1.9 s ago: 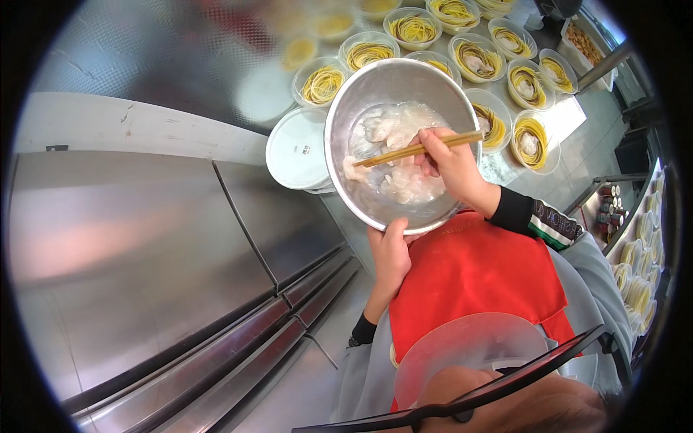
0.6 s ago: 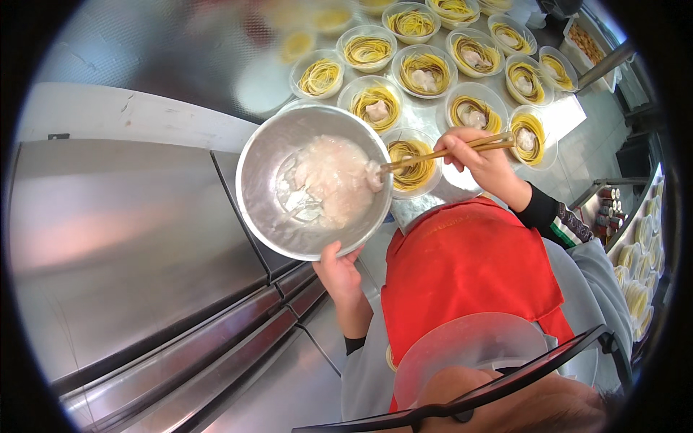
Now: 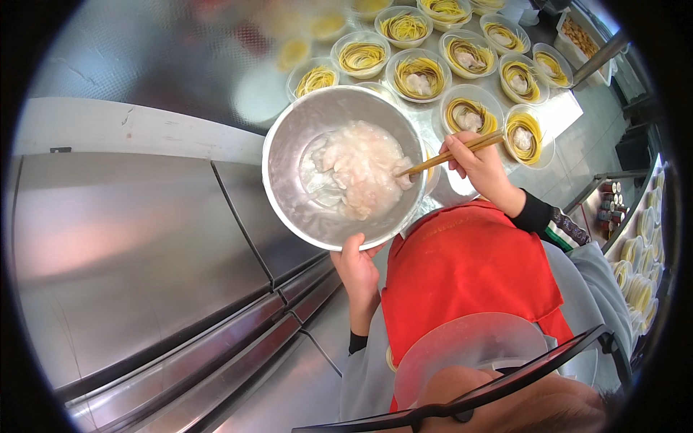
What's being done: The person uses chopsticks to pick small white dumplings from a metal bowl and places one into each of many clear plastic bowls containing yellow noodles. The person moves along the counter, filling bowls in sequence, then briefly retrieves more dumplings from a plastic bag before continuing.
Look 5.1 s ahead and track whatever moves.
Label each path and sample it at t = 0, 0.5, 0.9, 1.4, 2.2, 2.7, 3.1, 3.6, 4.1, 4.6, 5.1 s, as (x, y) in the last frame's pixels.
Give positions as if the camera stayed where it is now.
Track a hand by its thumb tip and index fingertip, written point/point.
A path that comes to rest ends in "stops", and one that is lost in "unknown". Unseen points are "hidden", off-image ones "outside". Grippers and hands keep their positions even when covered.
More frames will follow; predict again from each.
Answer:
stainless steel mixing bowl: (344, 169) (325, 181) (293, 211) (308, 195) (374, 146) (369, 147) (375, 145) (363, 148) (299, 194) (362, 148) (388, 136)
pair of wooden chopsticks: (449, 155) (431, 109) (419, 93) (454, 132) (396, 115) (394, 111) (396, 154) (390, 140) (458, 118) (400, 152) (412, 148)
small white food piece: (402, 173) (362, 132) (371, 107) (408, 162) hidden hidden hidden hidden hidden hidden hidden
small white food piece: hidden hidden hidden hidden hidden hidden (347, 169) (326, 188) (413, 153) stops
left hand: (359, 235)/(349, 215) (345, 241)/(335, 226) (323, 262)/(312, 249) (333, 249)/(322, 234) (384, 216)/(379, 199) (383, 215)/(372, 199) (386, 214)/(376, 197) (376, 213)/(372, 197) (327, 245)/(316, 232) (378, 217)/(373, 198) (396, 205)/(391, 187)
right hand: (448, 139)/(444, 155) (445, 93)/(435, 104) (431, 80)/(426, 88) (445, 120)/(443, 133) (402, 97)/(392, 111) (421, 90)/(410, 104) (388, 147)/(387, 158) (411, 112)/(407, 126) (465, 100)/(458, 114) (391, 157)/(389, 155) (406, 149)/(403, 147)

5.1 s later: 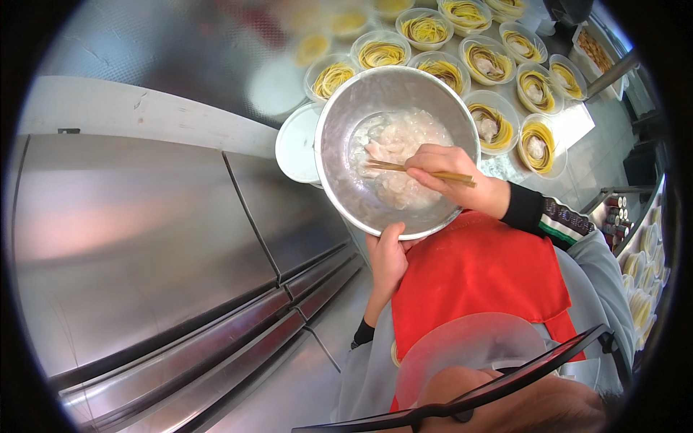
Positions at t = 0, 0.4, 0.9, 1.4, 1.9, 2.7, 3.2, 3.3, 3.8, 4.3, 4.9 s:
stainless steel mixing bowl: (397, 153) (406, 155) (412, 152) (412, 152) (414, 153) (411, 150) (416, 152) (410, 149) (304, 203) (315, 187) (410, 144)
pair of wooden chopsticks: (420, 172) (435, 162) (429, 152) (445, 137) (440, 137) (468, 128) (426, 138) (416, 146) (460, 84) (435, 102) (431, 124)
small white food piece: hidden hidden hidden hidden hidden hidden (357, 155) (347, 165) (389, 84) (383, 110) hidden
left hand: (400, 224)/(397, 203) (404, 227)/(401, 206) (408, 225)/(404, 204) (405, 223)/(403, 207) (408, 224)/(406, 207) (408, 223)/(402, 202) (411, 223)/(405, 202) (407, 220)/(402, 200) (325, 261)/(313, 245) (334, 246)/(327, 231) (405, 214)/(406, 197)
right hand: (413, 173)/(411, 170) (427, 158)/(424, 158) (425, 146)/(420, 148) (435, 140)/(434, 138) (440, 126)/(431, 136) (465, 126)/(460, 126) (437, 122)/(424, 133) (433, 124)/(421, 138) (485, 71)/(468, 82) (438, 92)/(427, 102) (420, 124)/(418, 125)

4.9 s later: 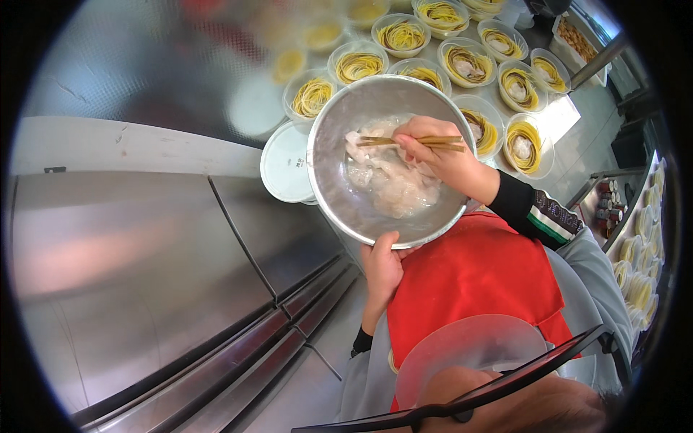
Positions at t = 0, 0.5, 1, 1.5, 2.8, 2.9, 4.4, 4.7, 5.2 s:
stainless steel mixing bowl: (392, 161) (410, 158) (398, 149) (350, 144) (379, 142) (378, 143) (354, 148) (381, 142) (382, 141)
pair of wooden chopsticks: (412, 142) (419, 135) (398, 131) (393, 48) (415, 132) (419, 131) (412, 156) (406, 160) (405, 130)
small white food piece: (355, 145) (356, 144) (337, 160) (331, 61) hidden hidden (357, 68) stops
left hand: (392, 233)/(392, 214) (404, 231)/(403, 213) (394, 219)/(395, 204) (353, 204)/(349, 188) (378, 214)/(376, 197) (377, 215)/(376, 198) (362, 214)/(359, 196) (384, 211)/(382, 193) (386, 212)/(384, 192)
right hand: (400, 144)/(399, 144) (419, 121)/(412, 133) (423, 110)/(413, 122) (416, 41)/(405, 47) (433, 110)/(418, 128) (439, 110)/(423, 127) (399, 153)/(402, 157) (396, 155)/(394, 160) (421, 110)/(407, 124)

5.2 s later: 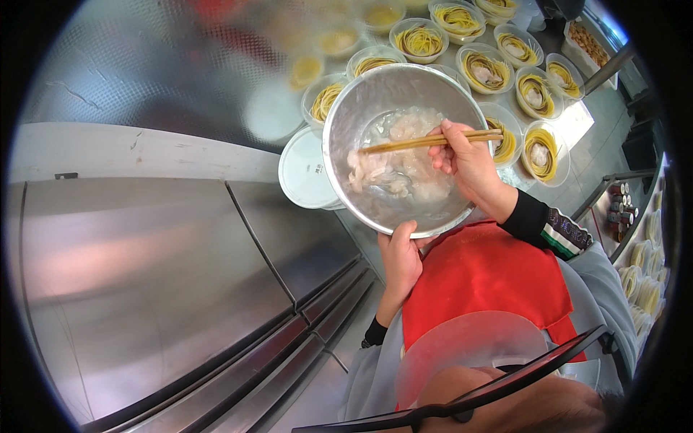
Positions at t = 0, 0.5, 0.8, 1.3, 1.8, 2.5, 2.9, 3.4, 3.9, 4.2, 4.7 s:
stainless steel mixing bowl: (406, 150) (409, 151) (420, 151) (345, 185) (333, 194) (394, 163) (387, 166) (394, 160) (332, 202) (328, 193) (386, 165)
pair of wooden chopsticks: (431, 141) (439, 132) (433, 121) (371, 76) (375, 92) (413, 142) (410, 142) (392, 137) (355, 79) (366, 77) (394, 176)
small white food piece: hidden hidden (365, 128) (294, 98) (325, 107) (325, 107) (325, 107) (325, 107) (325, 107) hidden hidden
small white food piece: hidden hidden hidden hidden hidden hidden (343, 167) (340, 161) (316, 99) (335, 105) (335, 105)
left hand: (410, 222)/(407, 202) (412, 223)/(407, 204) (415, 222)/(410, 204) (365, 244)/(356, 228) (353, 249)/(345, 235) (398, 230)/(396, 212) (394, 230)/(394, 214) (396, 227)/(394, 211) (352, 255)/(344, 241) (349, 251)/(342, 235) (391, 233)/(390, 216)
right hand: (446, 121)/(433, 135) (447, 117)/(434, 124) (450, 106)/(438, 115) (384, 63)/(374, 73) (385, 81)/(375, 94) (422, 126)/(412, 137) (409, 133)/(403, 139) (408, 116)/(399, 129) (360, 65)/(353, 76) (375, 65)/(364, 76) (389, 179)/(385, 177)

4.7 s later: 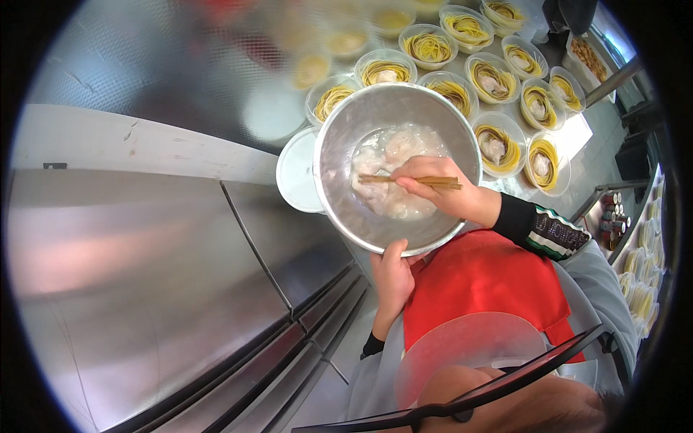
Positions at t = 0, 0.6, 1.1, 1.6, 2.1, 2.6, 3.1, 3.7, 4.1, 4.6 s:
stainless steel mixing bowl: (397, 170) (415, 169) (423, 166) (427, 161) (415, 156) (434, 144) (402, 149) (428, 144) (451, 151) (453, 150)
pair of wooden chopsticks: (410, 181) (436, 170) (451, 171) (443, 141) (450, 147) (446, 114) (475, 46) (495, 151) (483, 123) (501, 128)
small white food piece: hidden hidden hidden (374, 154) (385, 152) (377, 130) (428, 34) (440, 45) stops
small white food piece: hidden hidden hidden hidden hidden hidden hidden hidden (406, 123) (434, 115)
left hand: (401, 240)/(399, 222) (413, 240)/(412, 221) (418, 238)/(417, 219) (421, 232)/(419, 215) (414, 225)/(412, 207) (426, 211)/(422, 196) (406, 215)/(402, 198) (426, 214)/(422, 197) (438, 223)/(436, 206) (437, 221)/(437, 206)
right hand: (405, 184)/(400, 181) (436, 165)/(428, 175) (448, 164)/(442, 169) (462, 126)/(450, 136) (450, 143)/(446, 145) (459, 95)/(445, 107) (487, 39)/(475, 43) (485, 148)/(482, 148) (494, 113)/(479, 119) (508, 118)/(494, 123)

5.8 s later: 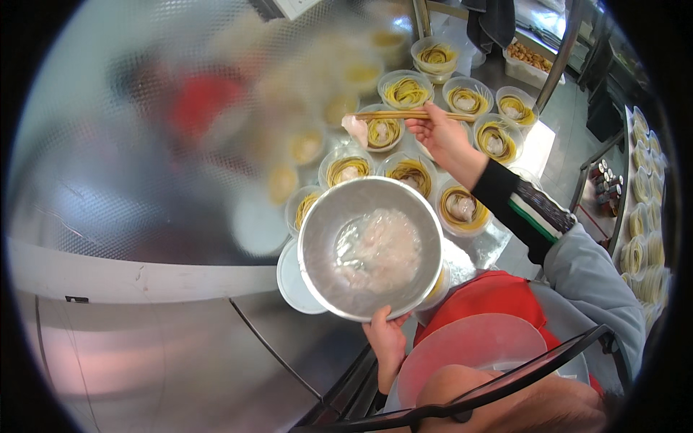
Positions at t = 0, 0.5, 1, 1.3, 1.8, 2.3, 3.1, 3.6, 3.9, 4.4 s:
stainless steel mixing bowl: (370, 249) (381, 242) (424, 233) (439, 229) (430, 215) (401, 226) (498, 185) (509, 185) (506, 181) (480, 164)
pair of wooden chopsticks: (415, 115) (451, 178) (464, 217) (458, 203) (447, 176) (455, 91) (541, 172) (553, 161) (526, 151) (484, 156)
small white food piece: (355, 129) (380, 131) stops
small white food piece: hidden hidden (405, 219) (392, 210) (382, 182) (409, 94) stops
small white food piece: hidden hidden hidden hidden hidden hidden (508, 159) (519, 157) (481, 149) (434, 158)
left hand: (386, 306)/(380, 292) (395, 303)/(385, 287) (423, 301)/(419, 283) (434, 295)/(427, 279) (426, 276)/(422, 265) (405, 285)/(397, 273) (505, 249)/(492, 236) (511, 247)/(500, 235) (500, 243)/(489, 229) (471, 219)/(463, 209)
right hand: (427, 107)/(415, 115) (452, 169)/(443, 179) (463, 209)/(457, 212) (471, 186)/(456, 197) (463, 163)/(451, 171) (462, 82)/(453, 88) (540, 170)/(534, 171) (553, 154)/(546, 159) (534, 140)/(523, 149) (494, 144)/(487, 150)

